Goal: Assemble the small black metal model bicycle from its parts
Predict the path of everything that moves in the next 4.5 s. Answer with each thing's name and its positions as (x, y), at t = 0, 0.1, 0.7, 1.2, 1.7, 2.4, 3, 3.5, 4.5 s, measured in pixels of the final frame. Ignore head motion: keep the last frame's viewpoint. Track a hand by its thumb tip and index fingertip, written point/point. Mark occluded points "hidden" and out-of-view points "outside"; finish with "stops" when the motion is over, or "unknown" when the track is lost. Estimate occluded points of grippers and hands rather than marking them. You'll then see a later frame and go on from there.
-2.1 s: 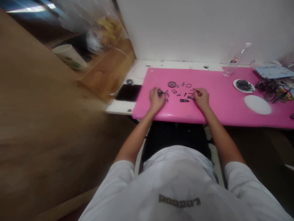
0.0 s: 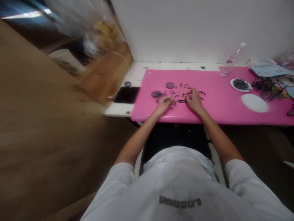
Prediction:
right hand: (186, 96)/(186, 88) (187, 96)/(187, 88) (183, 94)/(183, 94) (184, 98)/(184, 97) (186, 96)/(184, 97) (184, 90)/(183, 84) (183, 83)/(182, 84) (185, 82)/(184, 80) (180, 83)/(180, 83)

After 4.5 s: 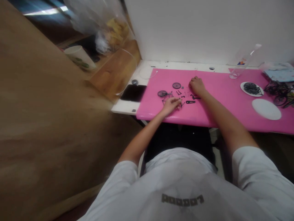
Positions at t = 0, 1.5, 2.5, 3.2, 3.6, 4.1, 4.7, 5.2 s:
left hand: (183, 99)/(181, 102) (184, 101)/(184, 101) (185, 105)/(184, 105) stops
right hand: (187, 84)/(186, 84) (191, 93)/(190, 93) (184, 102)/(184, 103) stops

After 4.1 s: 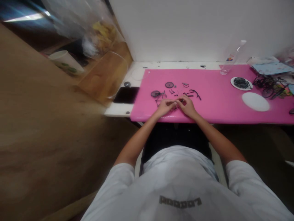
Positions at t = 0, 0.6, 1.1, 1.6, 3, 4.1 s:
left hand: (178, 104)/(178, 103) (179, 105)/(178, 103) (178, 105)/(178, 104) (178, 103)/(177, 106) (173, 95)/(173, 99) (171, 93)/(170, 98)
right hand: (177, 100)/(177, 102) (177, 100)/(177, 101) (177, 101)/(176, 102) (176, 101)/(177, 101) (178, 87)/(180, 88) (178, 93)/(178, 94)

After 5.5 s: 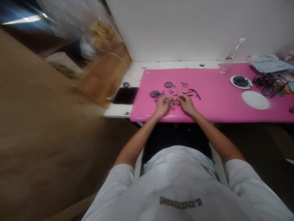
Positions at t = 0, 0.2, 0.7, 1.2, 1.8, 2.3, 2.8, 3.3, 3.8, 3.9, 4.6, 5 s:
small thin screwdriver: (199, 97) (199, 97) (199, 97) (199, 97) (199, 97) (199, 97) (199, 97) (200, 96) (199, 87) (193, 85) (180, 96) (180, 97)
right hand: (176, 97)/(177, 98) (177, 97)/(178, 98) (177, 97)/(178, 98) (177, 97)/(178, 98) (177, 97)/(178, 98) (177, 98)/(177, 100) (180, 95)/(177, 96) (199, 96)/(200, 97) (200, 89)/(199, 89) (194, 87)/(193, 87) (180, 97)/(179, 95) (179, 97)/(178, 96)

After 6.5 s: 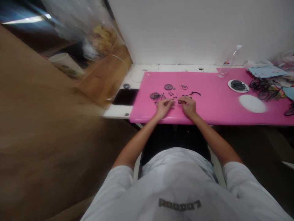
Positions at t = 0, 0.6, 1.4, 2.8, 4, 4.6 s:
small thin screwdriver: (180, 100) (180, 100) hidden (179, 109) hidden hidden
right hand: (182, 101)/(177, 100) (179, 100)/(175, 98) (176, 103)/(173, 103) stops

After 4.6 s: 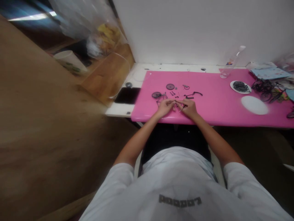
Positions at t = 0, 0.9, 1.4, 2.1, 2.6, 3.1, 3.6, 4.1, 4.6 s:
small thin screwdriver: hidden (181, 108) (180, 108) (180, 108) (180, 107) (181, 106) (183, 105) (184, 104) (183, 100)
right hand: (177, 103)/(176, 102) (177, 104)/(176, 103) (178, 104)/(176, 103) (178, 104)/(178, 103) (178, 103)/(178, 101) (178, 103)/(178, 101) (177, 101)/(178, 101) (177, 101)/(178, 101) (182, 100)/(181, 97)

